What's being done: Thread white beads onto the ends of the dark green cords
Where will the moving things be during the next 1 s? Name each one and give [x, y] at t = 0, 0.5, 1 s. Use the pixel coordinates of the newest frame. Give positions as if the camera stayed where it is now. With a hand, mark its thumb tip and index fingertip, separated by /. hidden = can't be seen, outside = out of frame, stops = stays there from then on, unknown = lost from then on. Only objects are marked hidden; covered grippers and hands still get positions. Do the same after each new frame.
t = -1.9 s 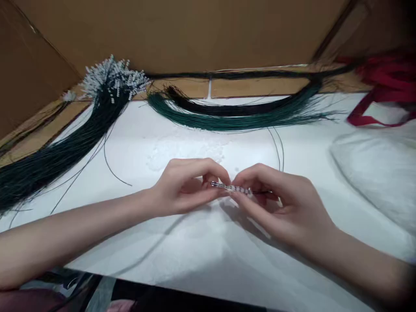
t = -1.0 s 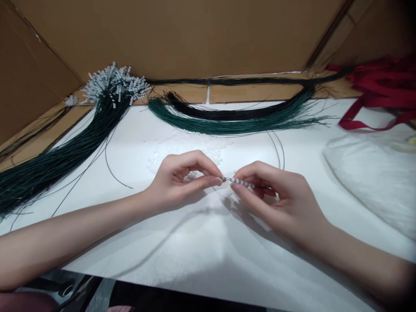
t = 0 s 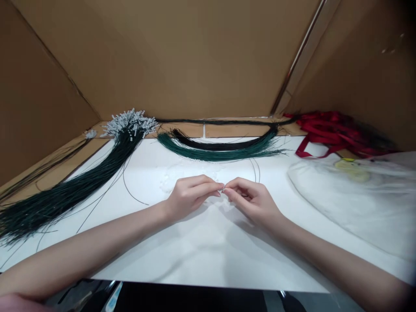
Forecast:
dark cords tipped with white beads: [222, 190] [222, 163] outside
left hand: [216, 192]/[225, 189] [218, 165]/[221, 149] [226, 92]/[223, 111]
right hand: [223, 190]/[223, 194] [239, 170]/[242, 185] outside/[229, 7]

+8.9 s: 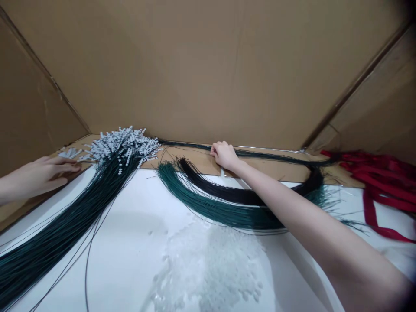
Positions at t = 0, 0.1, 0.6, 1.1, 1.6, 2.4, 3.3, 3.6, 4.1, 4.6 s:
pair of thin dark green cords: hidden hidden hidden hidden hidden [183, 132] [195, 137] [190, 146] [192, 151] [194, 153]
right hand: [210, 154]/[211, 149] [211, 153]/[212, 148] [197, 150]/[199, 144] [172, 149]/[173, 143] unknown

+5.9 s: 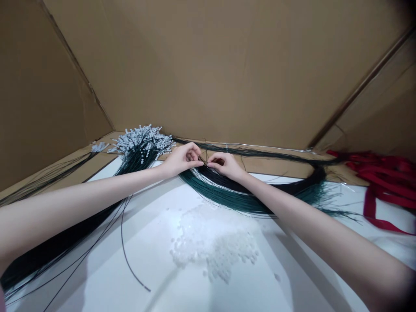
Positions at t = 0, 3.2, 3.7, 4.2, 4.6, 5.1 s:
pair of thin dark green cords: [206, 160] hidden [155, 196] hidden hidden outside
right hand: [205, 163]/[205, 161] [56, 251]/[14, 238] [195, 120]/[186, 123] unknown

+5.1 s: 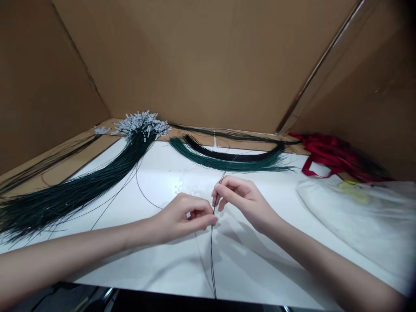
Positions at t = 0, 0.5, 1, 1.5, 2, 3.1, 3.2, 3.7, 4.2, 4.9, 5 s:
pair of thin dark green cords: [212, 230] [218, 229] [220, 229] [220, 231] [228, 233] [231, 239] [232, 239] [235, 240] [251, 234] stops
left hand: [217, 219]/[207, 230] [227, 186]/[224, 187] [221, 178]/[213, 186] [226, 194]/[219, 198] [223, 196]/[218, 199] [221, 200]/[214, 206] [221, 200]/[214, 206] [220, 196]/[216, 202] [211, 200]/[213, 200] [210, 198]/[214, 204] [211, 199]/[215, 205]
right hand: [215, 185]/[218, 199] [212, 215]/[222, 225] [213, 216]/[221, 220] [211, 220]/[220, 224] [219, 202]/[225, 213] [217, 209]/[222, 217] [218, 209]/[222, 216] [218, 205]/[221, 214] [225, 206]/[229, 214] stops

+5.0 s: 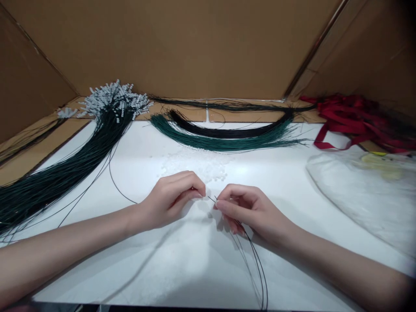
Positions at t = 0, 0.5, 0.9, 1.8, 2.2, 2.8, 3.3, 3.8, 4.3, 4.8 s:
pair of thin dark green cords: [250, 241] [249, 240] [249, 239] [248, 244] [249, 245] [250, 246] [250, 247] [251, 250] stops
small white bead: [205, 196] [210, 200] [210, 200] [208, 204] [207, 206] [208, 208] hidden hidden hidden hidden
left hand: [198, 191]/[203, 198] [203, 199]/[211, 199] [201, 201]/[210, 200] [207, 210]/[213, 198] [209, 213]/[214, 199] [210, 214]/[215, 201] [211, 213]/[216, 204] [210, 215]/[220, 209] [212, 216]/[221, 211] [210, 216]/[219, 206]
right hand: [215, 204]/[220, 212] [214, 207]/[221, 216] [215, 204]/[220, 212] [214, 211]/[221, 220] [215, 215]/[222, 222] [215, 216]/[222, 223] [215, 222]/[224, 227] [217, 225]/[229, 228] [215, 225]/[227, 226] [218, 228]/[228, 230]

